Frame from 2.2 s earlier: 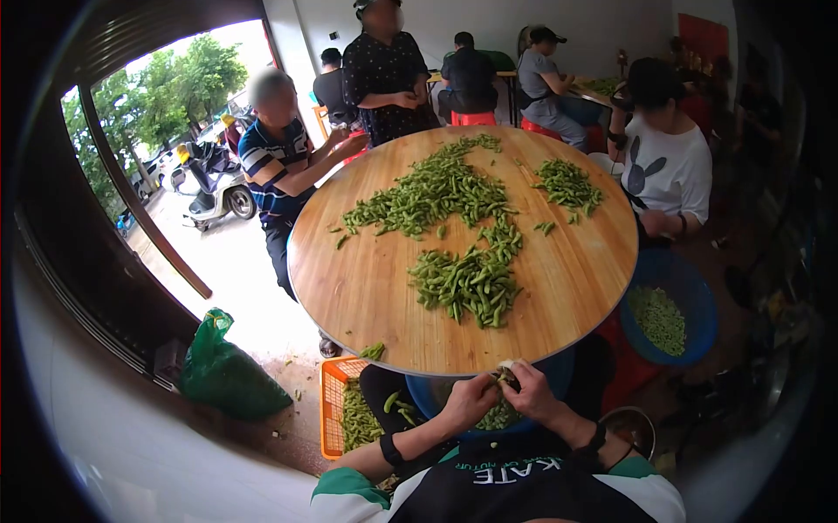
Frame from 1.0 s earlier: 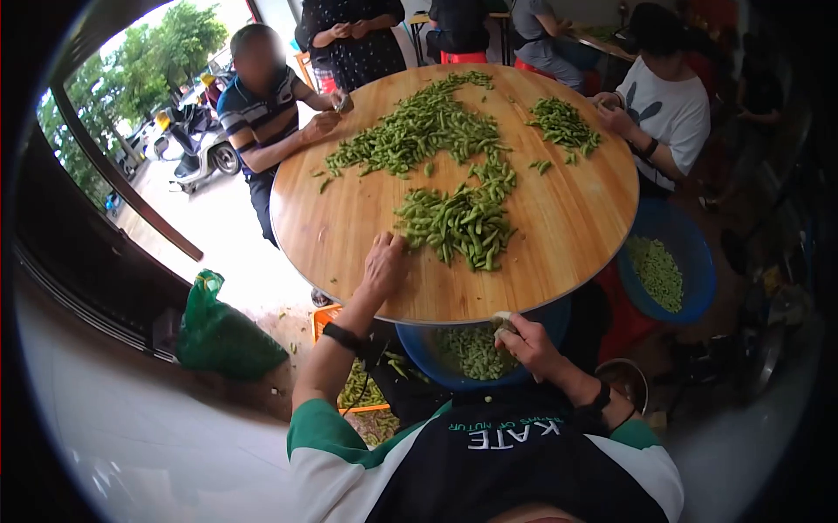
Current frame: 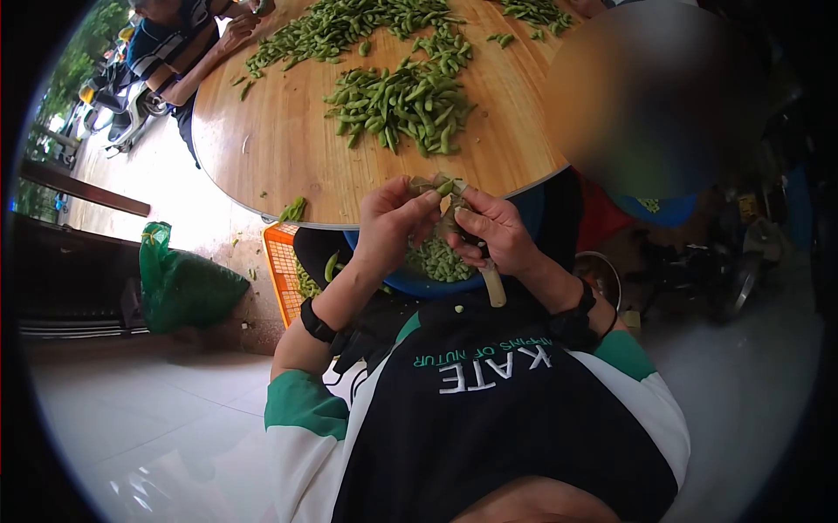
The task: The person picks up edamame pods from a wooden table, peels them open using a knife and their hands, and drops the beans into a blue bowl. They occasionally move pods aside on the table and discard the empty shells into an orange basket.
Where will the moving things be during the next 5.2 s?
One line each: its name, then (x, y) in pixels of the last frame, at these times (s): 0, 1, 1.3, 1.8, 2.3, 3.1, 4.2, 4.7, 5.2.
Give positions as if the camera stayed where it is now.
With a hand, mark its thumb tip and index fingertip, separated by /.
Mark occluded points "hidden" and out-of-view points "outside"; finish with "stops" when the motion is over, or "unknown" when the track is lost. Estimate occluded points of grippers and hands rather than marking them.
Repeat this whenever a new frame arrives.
small knife with cream handle: (487, 269) (504, 277) (503, 276) (521, 280) (529, 273) (510, 272) (491, 276) (508, 284) (512, 288)
green edamame pod: (444, 190) (455, 204) (459, 201) (456, 205) (476, 210) hidden hidden hidden hidden
green edamame pod: hidden hidden hidden hidden hidden (345, 140) (444, 201) (458, 222) (460, 218)
left hand: (432, 194)/(434, 193) (445, 216)/(437, 207) (451, 212)/(441, 214) (452, 203)/(457, 197) (463, 224)/(467, 202) (346, 148)/(337, 145) (436, 212)/(431, 208) (439, 219)/(443, 226) (454, 231)/(447, 217)
right hand: (462, 212)/(436, 187) (472, 213)/(450, 204) (479, 213)/(458, 205) (467, 223)/(454, 202) (491, 222)/(473, 205) (475, 223)/(460, 206) (456, 219)/(437, 200) (479, 230)/(449, 223) (479, 223)/(464, 217)

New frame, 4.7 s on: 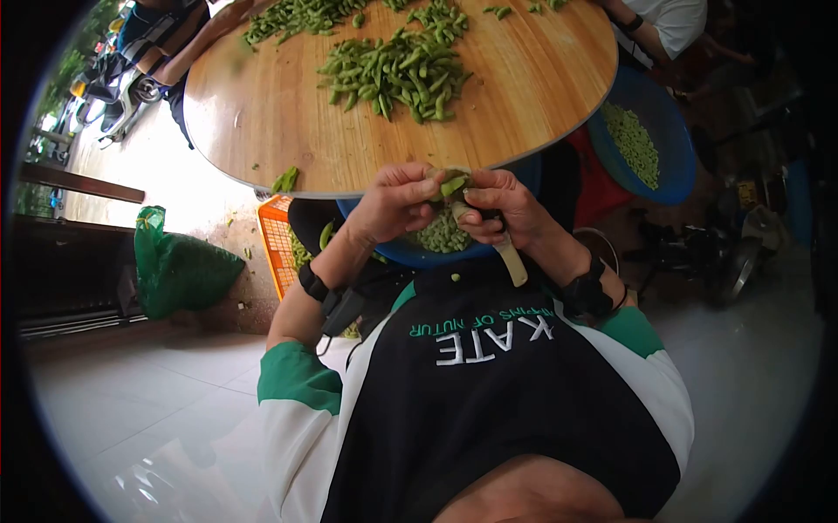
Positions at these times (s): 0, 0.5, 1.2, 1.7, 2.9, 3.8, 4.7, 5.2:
green edamame pod: (453, 184) (456, 181) (456, 186) (430, 164) hidden hidden hidden hidden
green edamame pod: hidden hidden hidden hidden (383, 117) (448, 164) (460, 169) (460, 190)
left hand: (433, 181)/(437, 189) (449, 194)/(441, 179) (460, 189)/(466, 181) (432, 176)/(426, 160) (380, 128)/(367, 123) (435, 177)/(435, 168) (451, 186)/(447, 195) (451, 196)/(449, 205)
right hand: (475, 193)/(444, 185) (475, 186)/(459, 179) (469, 197)/(454, 185) (459, 188)/(438, 170) (454, 214)/(448, 199) (463, 182)/(440, 171) (463, 179)/(457, 165) (468, 190)/(465, 172)

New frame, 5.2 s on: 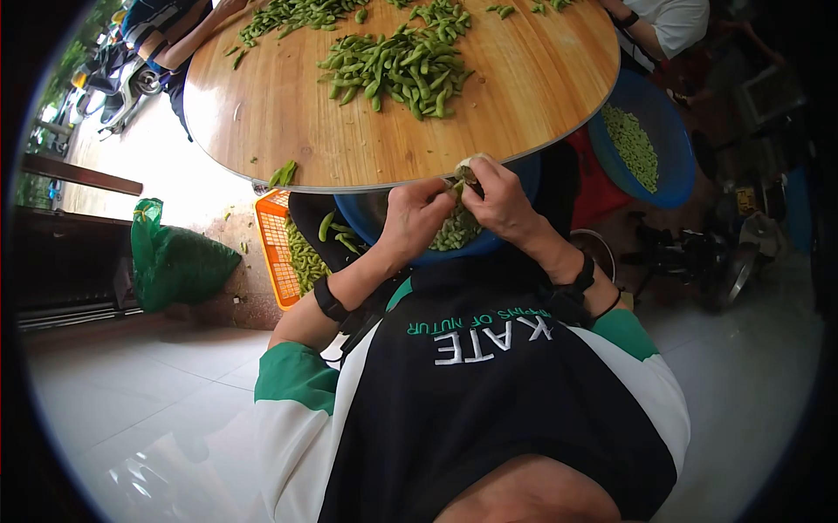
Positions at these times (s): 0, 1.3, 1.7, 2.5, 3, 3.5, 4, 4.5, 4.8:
small knife with cream handle: hidden hidden (488, 217) (496, 228) (491, 235) (496, 236) (500, 237) stops
green edamame pod: hidden hidden (423, 135) (449, 152) (454, 152) (464, 137) (460, 154) (461, 181) (455, 191)
left hand: (449, 193)/(447, 202) (392, 89)/(403, 75) (410, 134)/(403, 134) (429, 168)/(438, 151) (438, 170)/(437, 157) (452, 152)/(445, 146) (445, 167)/(438, 176) (449, 188)/(441, 197) (449, 204)/(443, 193)
right hand: (467, 187)/(464, 170) (453, 203)/(454, 194) (467, 160)/(447, 143) (471, 165)/(446, 153) (471, 167)/(452, 161) (487, 159)/(463, 148) (461, 162)/(466, 146) (472, 175)/(468, 161) (469, 181)/(465, 168)

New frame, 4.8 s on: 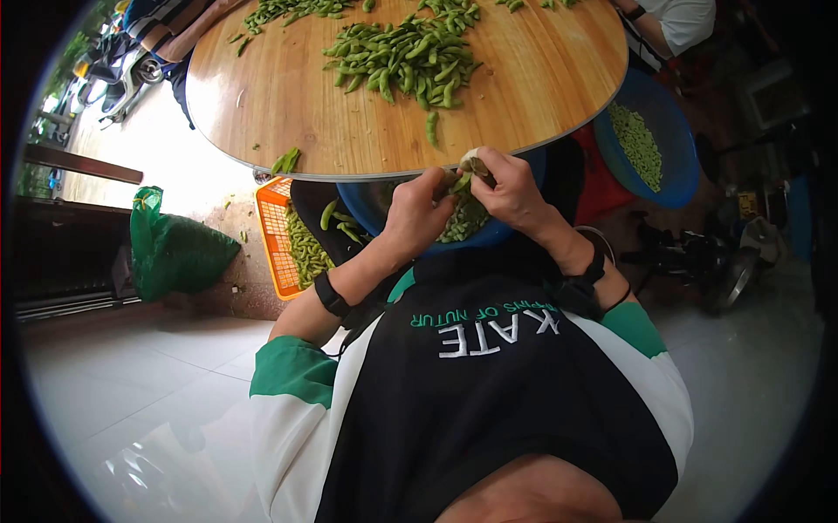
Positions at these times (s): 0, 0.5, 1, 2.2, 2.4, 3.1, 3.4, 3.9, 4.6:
small knife with cream handle: (509, 224) (510, 221) (515, 223) (508, 237) (514, 244) (513, 240) (509, 227) hidden hidden
green edamame pod: (432, 127) (432, 127) (451, 130) (466, 164) (468, 177) (473, 156) (460, 157) (460, 162) (484, 164)
left hand: (454, 195)/(448, 184) (361, 182)/(368, 167) (430, 141)/(419, 130) (444, 179)/(443, 173) (441, 179)/(445, 177) (456, 168)/(448, 169) (446, 155)/(453, 170) (443, 164)/(452, 171) (467, 184)/(465, 170)
right hand: (475, 173)/(472, 159) (479, 168)/(474, 164) (494, 163)/(475, 146) (479, 180)/(455, 169) (486, 188)/(457, 178) (494, 171)/(465, 157) (480, 167)/(459, 158) (467, 164)/(466, 156) (503, 181)/(504, 178)

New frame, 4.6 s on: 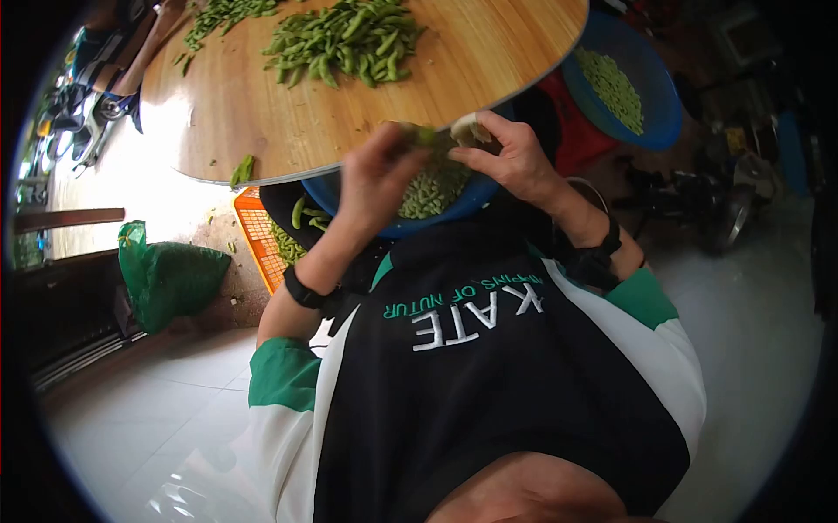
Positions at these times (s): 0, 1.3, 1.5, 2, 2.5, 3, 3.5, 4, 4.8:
small knife with cream handle: hidden hidden hidden (432, 175) (429, 185) (433, 188) (444, 189) (440, 187) hidden
green edamame pod: hidden hidden (320, 72) (355, 106) (358, 111) (368, 112) (386, 115) (384, 113) (353, 186)
left hand: (423, 157)/(418, 143) (323, 101)/(316, 89) (331, 77)/(313, 80) (346, 122)/(351, 127) (348, 126)/(352, 131) (351, 130)/(356, 134) (366, 140)/(367, 123) (367, 120)/(374, 132) (335, 203)/(343, 192)
right hand: (461, 148)/(462, 144) (466, 181)/(478, 169) (436, 164)/(439, 146) (380, 120)/(353, 112) (379, 125)/(354, 118) (387, 129)/(362, 119) (402, 122)/(372, 112) (402, 130)/(382, 128) (399, 154)/(387, 140)

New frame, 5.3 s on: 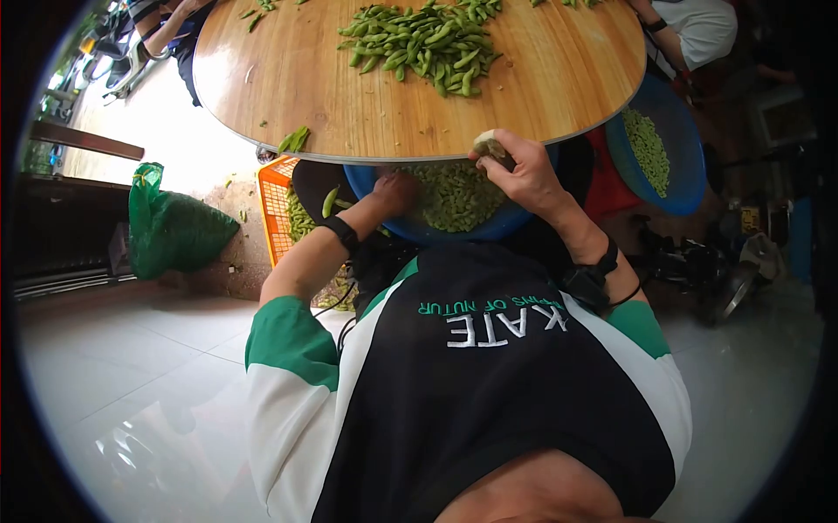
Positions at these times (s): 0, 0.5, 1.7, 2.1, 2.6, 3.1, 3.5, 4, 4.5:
small knife with cream handle: hidden (530, 171) (495, 193) (505, 198) (512, 199) (511, 208) (513, 193) (513, 195) (526, 199)
green edamame pod: hidden hidden (452, 109) (462, 108) (464, 117) (465, 118) (471, 123) (473, 136) (470, 142)
left hand: (407, 201)/(408, 195) (361, 185)/(360, 181) (440, 119)/(441, 114) (450, 119)/(447, 118) (442, 116)/(444, 119) (449, 133)/(442, 123) (457, 129)/(456, 137) (476, 145)/(462, 133) (467, 149)/(465, 143)
right hand: (485, 161)/(480, 150) (518, 113)/(508, 106) (475, 130)/(448, 110) (485, 132)/(455, 110) (489, 131)/(460, 119) (489, 132)/(462, 122) (496, 126)/(476, 120) (489, 129)/(484, 140) (485, 139)/(486, 141)

